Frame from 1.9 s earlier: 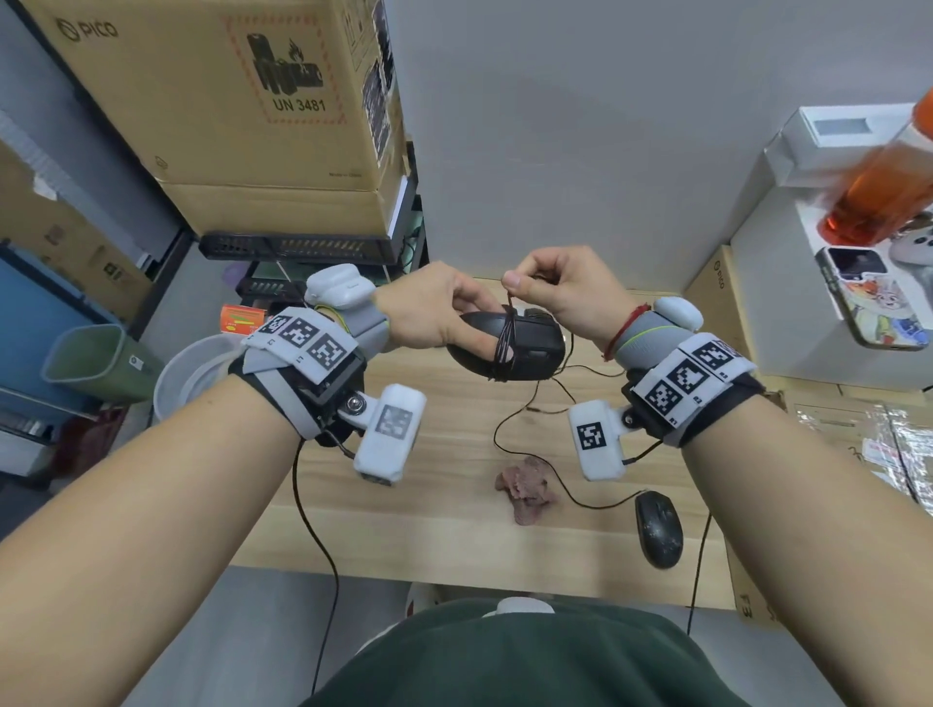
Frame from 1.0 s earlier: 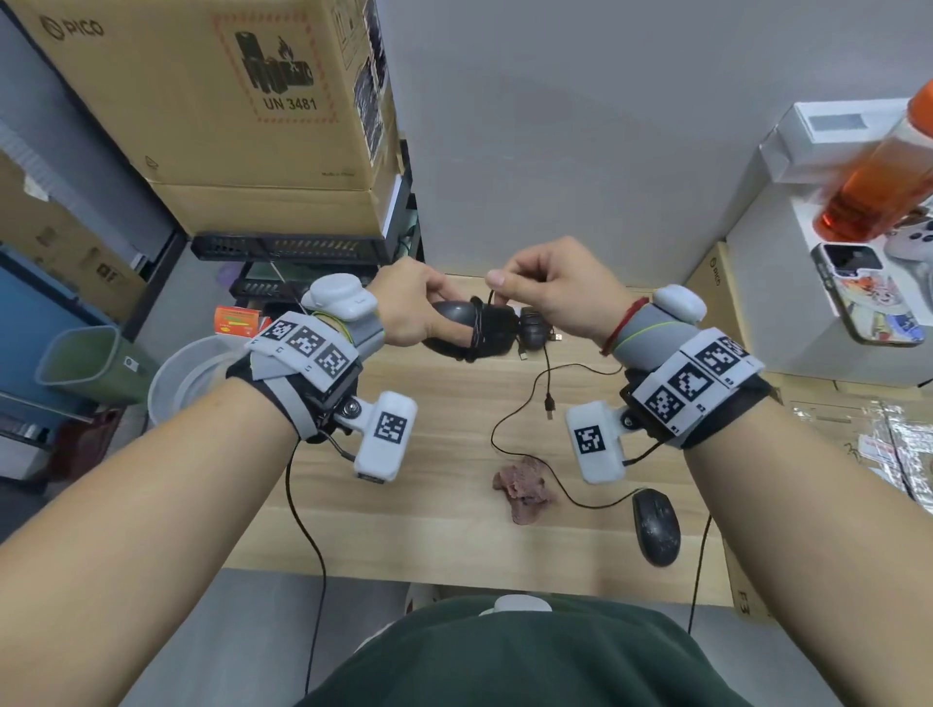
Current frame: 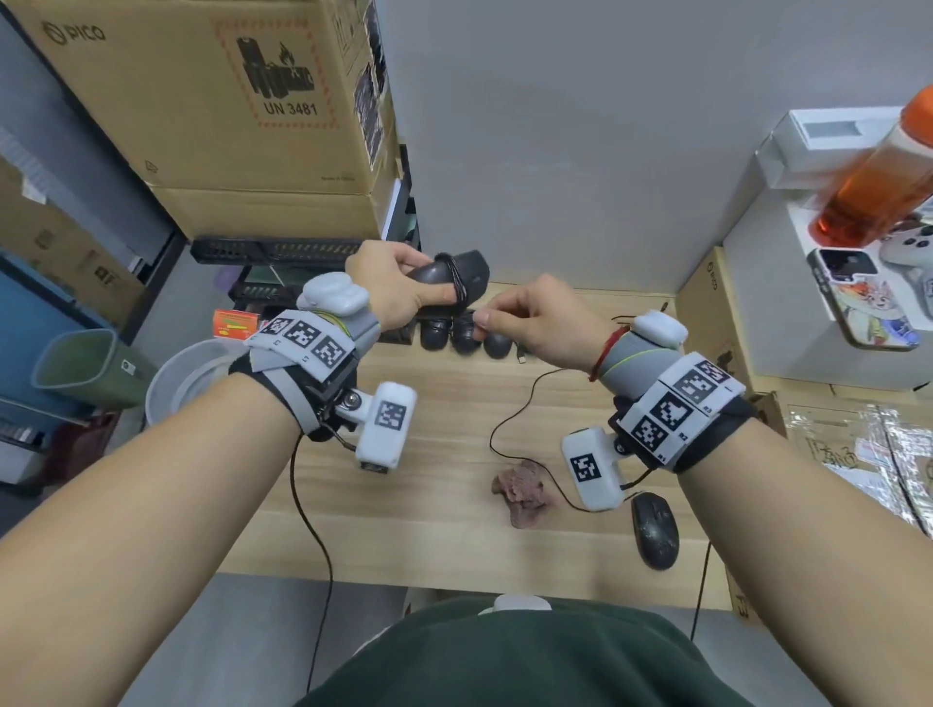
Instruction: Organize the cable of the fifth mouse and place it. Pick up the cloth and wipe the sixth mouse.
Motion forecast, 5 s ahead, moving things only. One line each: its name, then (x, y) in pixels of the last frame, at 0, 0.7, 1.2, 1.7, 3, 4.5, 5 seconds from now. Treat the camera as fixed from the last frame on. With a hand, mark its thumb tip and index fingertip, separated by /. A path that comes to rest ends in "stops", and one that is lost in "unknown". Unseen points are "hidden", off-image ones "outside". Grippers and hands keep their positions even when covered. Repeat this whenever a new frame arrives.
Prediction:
black wired mouse: (452, 280) (498, 274) (487, 289) (536, 314) (573, 329) stops
pink cloth: (522, 493) (522, 493) (522, 493) (522, 493) (522, 493) (528, 496) (575, 532)
left hand: (469, 290)/(441, 272) (494, 290)/(486, 273) (496, 296)/(452, 266) (542, 337)/(517, 290) (515, 375)/(513, 374) (534, 486)/(520, 480) (583, 560)/(572, 532)
right hand: (475, 311)/(479, 336) (507, 297)/(517, 320) (495, 303)/(487, 316) (528, 310)/(533, 326) (561, 318)/(585, 325) (545, 434)/(551, 439) (585, 498)/(580, 497)

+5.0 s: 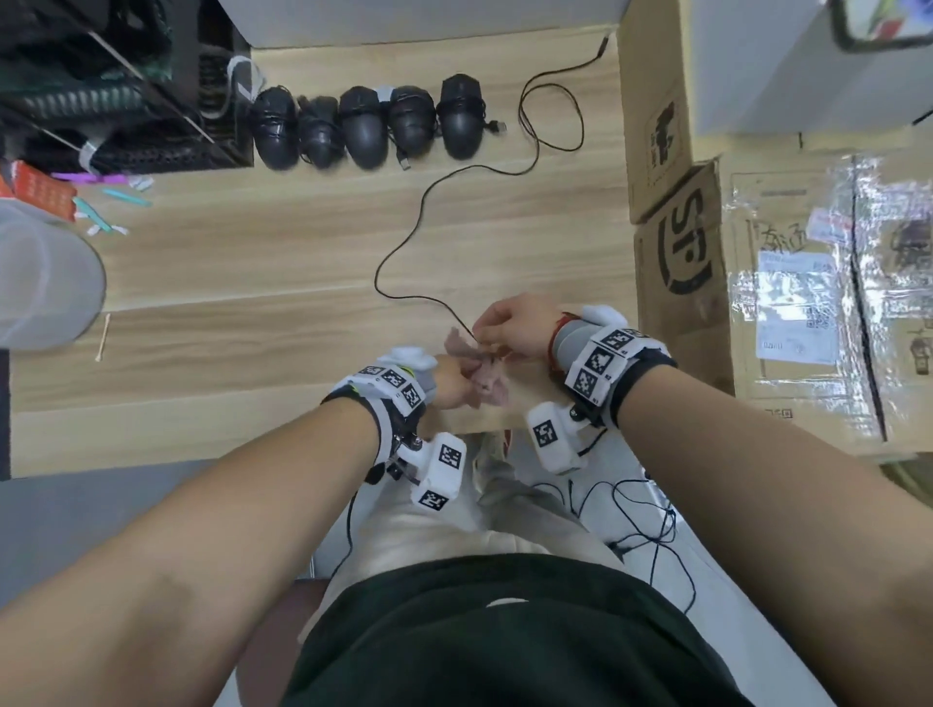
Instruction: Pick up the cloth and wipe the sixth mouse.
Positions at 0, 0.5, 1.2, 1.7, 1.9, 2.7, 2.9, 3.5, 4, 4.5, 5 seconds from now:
black wired mouse: (565, 350) (565, 350) (554, 353) (423, 292) (350, 251) (269, 228) (305, 237) (304, 218) (292, 236) (284, 243) (229, 155)
pink cloth: (481, 370) (494, 367) (574, 318) (440, 243) (361, 184) (289, 217) (317, 170) (329, 177) (306, 168) (298, 193) (308, 245)
left hand: (485, 401)/(479, 370) (480, 332)/(493, 319) (436, 347)/(437, 351) (384, 227)/(421, 281) (302, 161)/(382, 208) (244, 137)/(315, 203) (274, 121)/(342, 163) (251, 129)/(331, 168) (246, 106)/(332, 152) (221, 84)/(332, 151) (197, 93)/(210, 110)
right hand: (478, 337)/(476, 336) (492, 347)/(494, 348) (524, 367)/(569, 330) (407, 285)/(440, 266) (299, 238)/(358, 215) (253, 262)/(244, 241) (265, 167)/(267, 156) (292, 177)/(293, 147) (268, 165)/(249, 141) (243, 195)/(244, 156) (281, 270)/(263, 239)

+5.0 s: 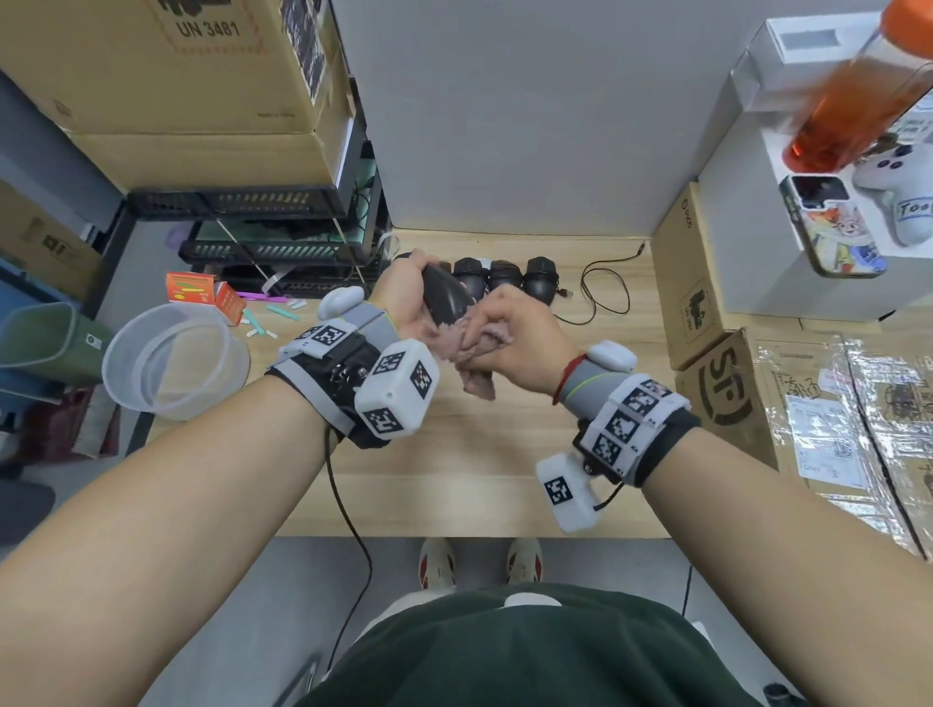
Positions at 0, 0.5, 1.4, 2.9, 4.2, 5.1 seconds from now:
black wired mouse: (445, 296) (468, 360) (476, 328) (462, 334) hidden (462, 299)
pink cloth: (472, 354) (488, 331) (505, 308) (498, 312) (477, 322) (490, 318)
left hand: (433, 262)/(442, 272) (445, 247)/(516, 293) (471, 289)/(495, 297) (457, 273)/(493, 292) (448, 241)/(510, 288) (471, 277)/(484, 277)
right hand: (460, 368)/(464, 346) (467, 314)/(479, 294) (488, 304)/(505, 286) (465, 319)/(482, 283) (453, 277)/(489, 276) (472, 302)/(495, 289)

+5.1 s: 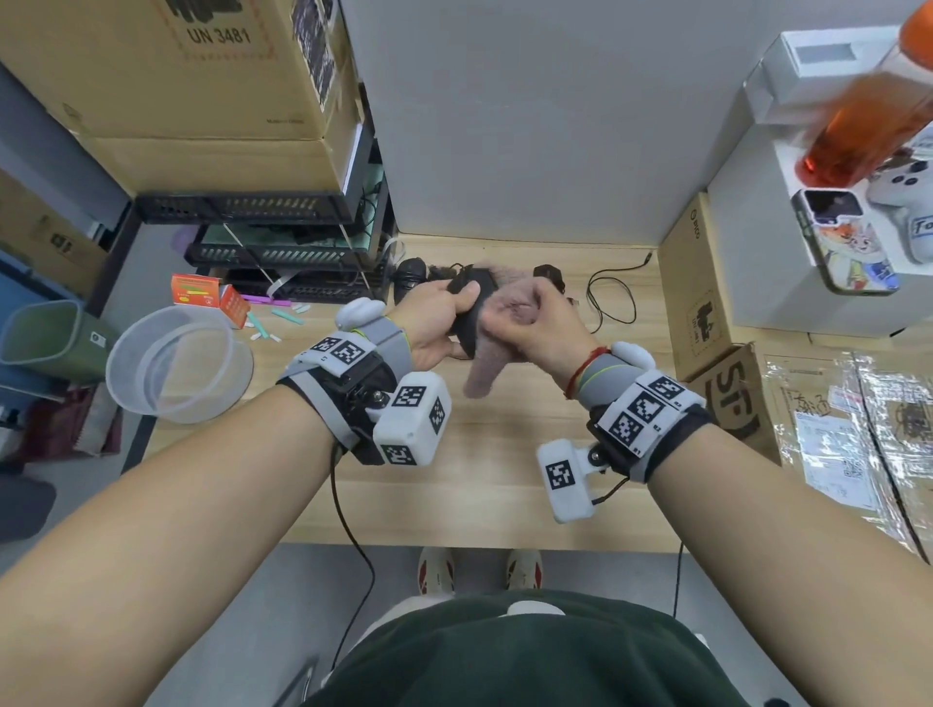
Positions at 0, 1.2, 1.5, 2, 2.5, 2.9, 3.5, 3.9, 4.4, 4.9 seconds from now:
black wired mouse: (469, 309) (486, 348) (470, 310) (486, 340) (469, 318) (468, 316) (480, 283) (475, 294) (479, 307) (448, 324)
pink cloth: (497, 329) (520, 321) (501, 334) (525, 285) (494, 295) (506, 296) (509, 318) (509, 313) (512, 322) (486, 295)
left hand: (479, 287)/(492, 288) (497, 355)/(502, 305) (480, 331)/(475, 277) (509, 354)/(507, 311) (490, 354)/(492, 324) (497, 351)/(505, 316) (479, 287)/(492, 282) (509, 256)/(510, 288) (473, 242)/(522, 295) (480, 275)/(492, 293)
right hand: (479, 313)/(503, 300) (502, 298)/(503, 319) (483, 333)/(493, 345) (500, 287)/(496, 301) (462, 301)/(474, 289) (469, 302)/(486, 309) (487, 319)/(491, 317) (473, 326)/(491, 319) (493, 308)/(503, 325) (489, 306)/(479, 297)

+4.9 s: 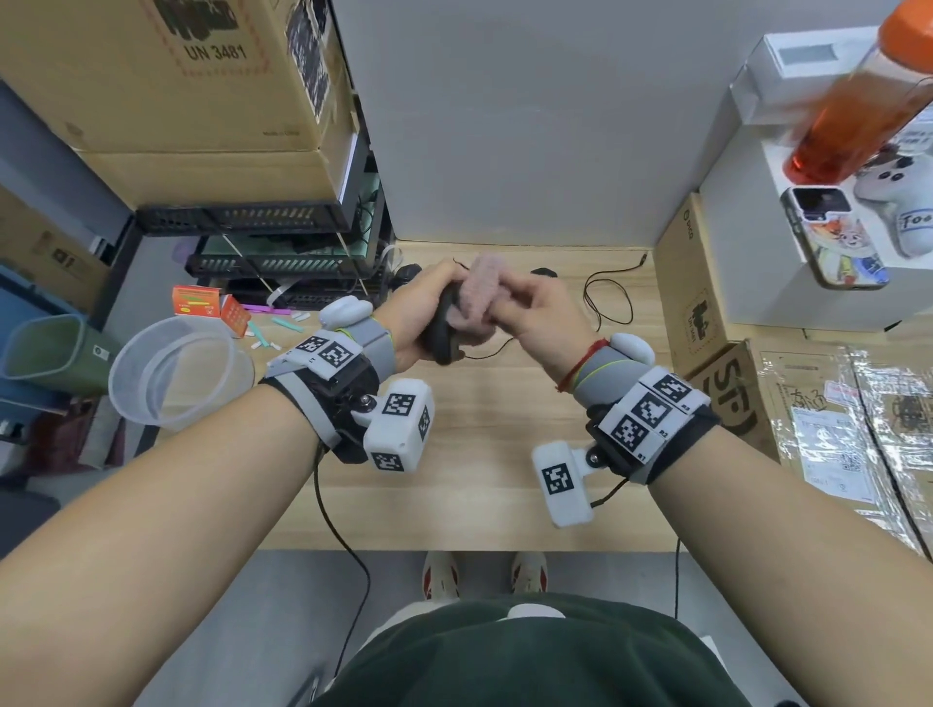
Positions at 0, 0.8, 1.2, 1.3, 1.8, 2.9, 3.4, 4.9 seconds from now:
black wired mouse: (443, 327) (442, 340) (451, 298) (433, 289) (350, 340) (420, 332) (389, 344) (370, 315)
pink cloth: (480, 297) (509, 327) (522, 324) (537, 328) (615, 347) (559, 369) (592, 363) (602, 372)
left hand: (473, 278)/(485, 296) (505, 325)/(471, 324) (474, 295)/(463, 312) (453, 284)/(448, 302) (389, 276)/(385, 296) (438, 242)/(473, 290) (425, 259)/(432, 313) (390, 251)/(401, 286)
right hand: (483, 308)/(473, 299) (496, 317)/(519, 329) (514, 321)/(532, 329) (534, 324)/(548, 333) (613, 323)/(619, 339) (553, 358)/(565, 373) (586, 335)/(596, 358) (596, 356)/(605, 371)

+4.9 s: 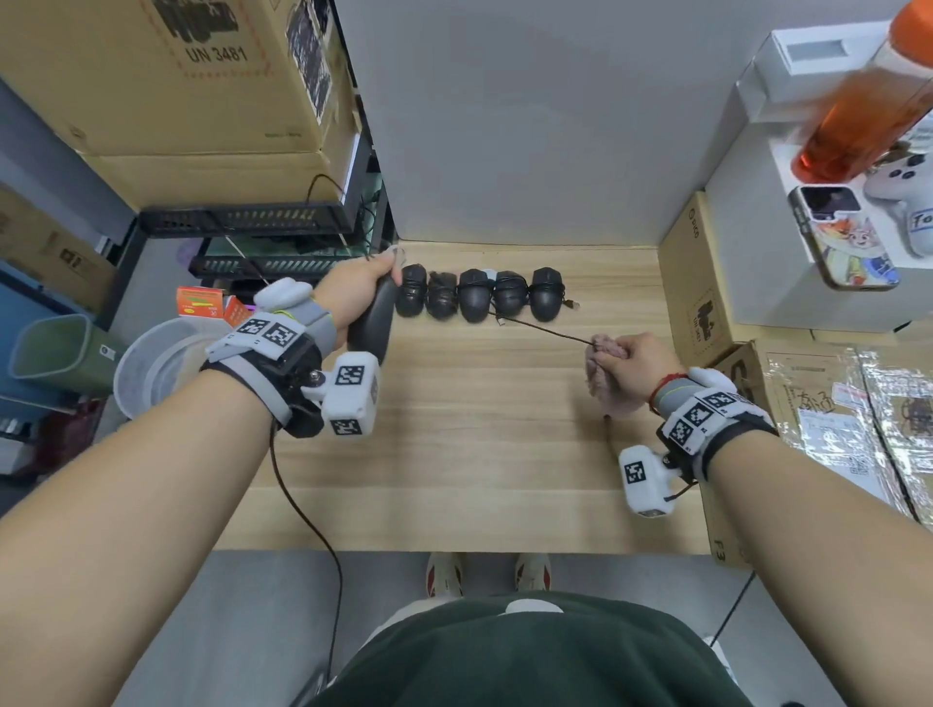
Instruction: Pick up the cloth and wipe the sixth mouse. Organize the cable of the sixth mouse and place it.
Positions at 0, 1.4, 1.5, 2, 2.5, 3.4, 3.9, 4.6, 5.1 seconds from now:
black wired mouse: (373, 318) (439, 323) (430, 309) (430, 336) (399, 337) (454, 358) (478, 368) (485, 319) (466, 270)
pink cloth: (606, 375) (575, 368) (590, 378) (581, 391) (600, 388) (546, 437) stops
left hand: (393, 253)/(404, 289) (467, 259)/(461, 279) (455, 243)/(448, 263) (461, 279)/(456, 297) (419, 279)/(421, 298) (484, 257)/(487, 318) (492, 296)/(504, 321) (521, 332)/(510, 323) (497, 255)/(495, 268)
right hand: (600, 359)/(609, 373) (572, 360)/(580, 373) (591, 374)/(595, 388) (586, 361)/(584, 400) (587, 386)/(608, 385) (537, 309)/(526, 342) (484, 336)/(493, 330) (512, 324)/(506, 277) (508, 269)/(501, 312)

